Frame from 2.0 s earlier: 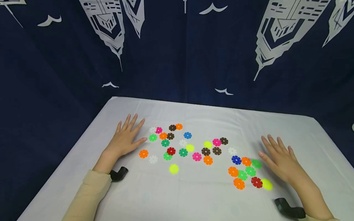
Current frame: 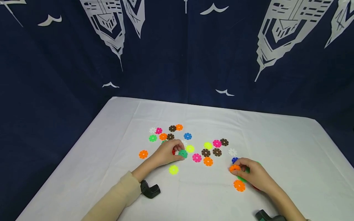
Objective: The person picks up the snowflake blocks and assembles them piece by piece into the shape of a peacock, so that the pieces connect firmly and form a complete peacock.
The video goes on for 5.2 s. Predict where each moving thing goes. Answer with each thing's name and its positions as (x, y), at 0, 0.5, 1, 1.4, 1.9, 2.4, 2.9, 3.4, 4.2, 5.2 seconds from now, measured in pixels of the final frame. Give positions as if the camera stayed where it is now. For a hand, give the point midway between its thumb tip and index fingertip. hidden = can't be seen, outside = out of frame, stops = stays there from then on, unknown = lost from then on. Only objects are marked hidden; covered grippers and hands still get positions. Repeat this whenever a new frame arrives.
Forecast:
teal snowflake block: (183, 153) (188, 153) (195, 160) (196, 162) (198, 165) (199, 164) (197, 158) (198, 160) (199, 162) (198, 163)
orange snowflake block: (235, 169) (234, 163) (214, 163) (206, 165) (206, 168) (206, 169) (205, 162) (205, 163) (203, 170) (203, 170)
dark blue snowflake block: (235, 160) (235, 160) (235, 160) (235, 160) (235, 160) (235, 160) (236, 160) (237, 161) (214, 161) (207, 165)
left hand: (188, 155) (192, 154) (199, 163) (201, 167) (203, 169) (204, 169) (201, 162) stops
right hand: (236, 171) (236, 163) (219, 161) (211, 164) (209, 165) (210, 164) (224, 157) (240, 162) (220, 163) (211, 168)

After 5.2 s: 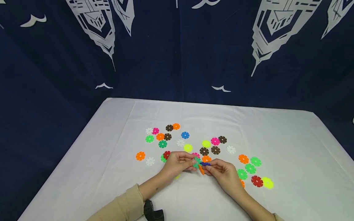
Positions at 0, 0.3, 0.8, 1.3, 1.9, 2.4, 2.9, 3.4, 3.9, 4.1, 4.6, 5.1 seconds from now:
teal snowflake block: (196, 163) (197, 163) (193, 156) (193, 155) (195, 159) stops
orange snowflake block: (201, 169) (202, 170) (198, 163) (196, 163) (197, 167) (196, 168) stops
dark blue snowflake block: (205, 164) (205, 165) (200, 158) (200, 158) (201, 163) stops
light green snowflake block: (242, 174) (242, 174) (242, 174) (242, 176) (221, 158) (205, 156) (202, 159) (203, 159) (206, 160) (212, 180) stops
brown snowflake block: (216, 150) (216, 150) (216, 150) (216, 150) (216, 150) (216, 150) (216, 150) (216, 150) (216, 150) (216, 150) (215, 153) (201, 157)
right hand: (209, 167) (207, 169) (215, 161) (246, 176) (225, 160) (209, 157) (206, 162) (205, 162) (211, 162) (216, 160) (219, 152) (209, 158)

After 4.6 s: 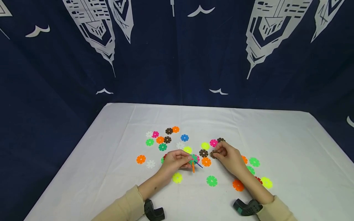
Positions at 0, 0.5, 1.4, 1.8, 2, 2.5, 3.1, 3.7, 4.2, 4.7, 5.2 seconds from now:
dark blue snowflake block: (199, 165) (199, 166) (198, 163) (200, 164) (195, 164) (196, 163) (197, 164) (196, 166) (197, 169) (196, 171) (195, 171)
brown snowflake block: (214, 154) (200, 158) (198, 157) (200, 159) (198, 158) (199, 158) (199, 159) (200, 161) (200, 163) (201, 166) (201, 167)
white snowflake block: (230, 150) (230, 150) (230, 150) (230, 150) (230, 150) (230, 150) (229, 149) (211, 153) (201, 159) (200, 161) (199, 161)
right hand: (218, 153) (208, 159) (205, 159) (205, 159) (212, 154) (234, 150) (233, 149) (217, 152) (208, 160) (207, 160) (204, 162)

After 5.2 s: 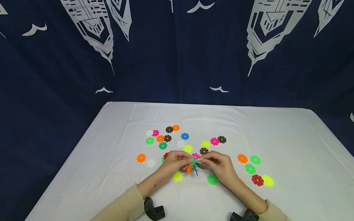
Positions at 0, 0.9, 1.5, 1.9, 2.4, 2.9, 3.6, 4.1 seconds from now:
orange snowflake block: (189, 169) (187, 161) stops
dark blue snowflake block: (196, 170) (192, 164) (191, 165) (191, 165) (190, 164) (190, 164) (188, 167) (188, 167)
brown snowflake block: (201, 166) (198, 162) (198, 164) (198, 164) (197, 162) (196, 163) (195, 168) (194, 168)
brown snowflake block: (222, 139) (222, 139) (222, 140) (223, 141) (211, 147) (203, 151) (200, 155) (199, 156)
right hand: (205, 161) (210, 153) (226, 140) (229, 140) (216, 145) (207, 151) (204, 156) (203, 158)

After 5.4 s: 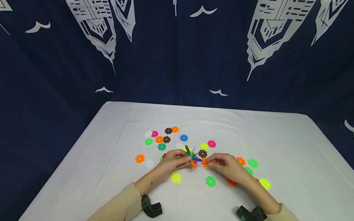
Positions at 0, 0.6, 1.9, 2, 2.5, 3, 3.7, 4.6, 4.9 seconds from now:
dark blue snowflake block: (197, 160) (196, 155) (196, 154) (197, 154) (193, 157) stops
light green snowflake block: (210, 182) (213, 171) (207, 160) (207, 160) (207, 158) (204, 161) (202, 162) (201, 160) (204, 157)
brown snowflake block: (196, 154) (193, 149) (193, 150) (191, 152) (187, 155) stops
white snowflake block: (193, 150) (187, 148) (187, 150) (185, 154) (182, 157) stops
brown snowflake block: (188, 149) (182, 150) (184, 154) (183, 159) (181, 162) stops
right hand: (211, 165) (213, 175) (211, 159) (211, 160) (212, 159) (208, 163) (205, 166) (208, 162) (213, 159)

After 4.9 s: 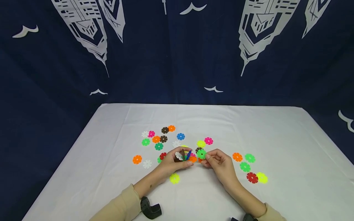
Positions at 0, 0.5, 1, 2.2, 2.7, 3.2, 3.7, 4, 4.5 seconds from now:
right hand: (210, 156) (207, 155) (207, 156) (206, 157) (207, 157) (207, 157) (205, 158) (203, 159) (205, 156)

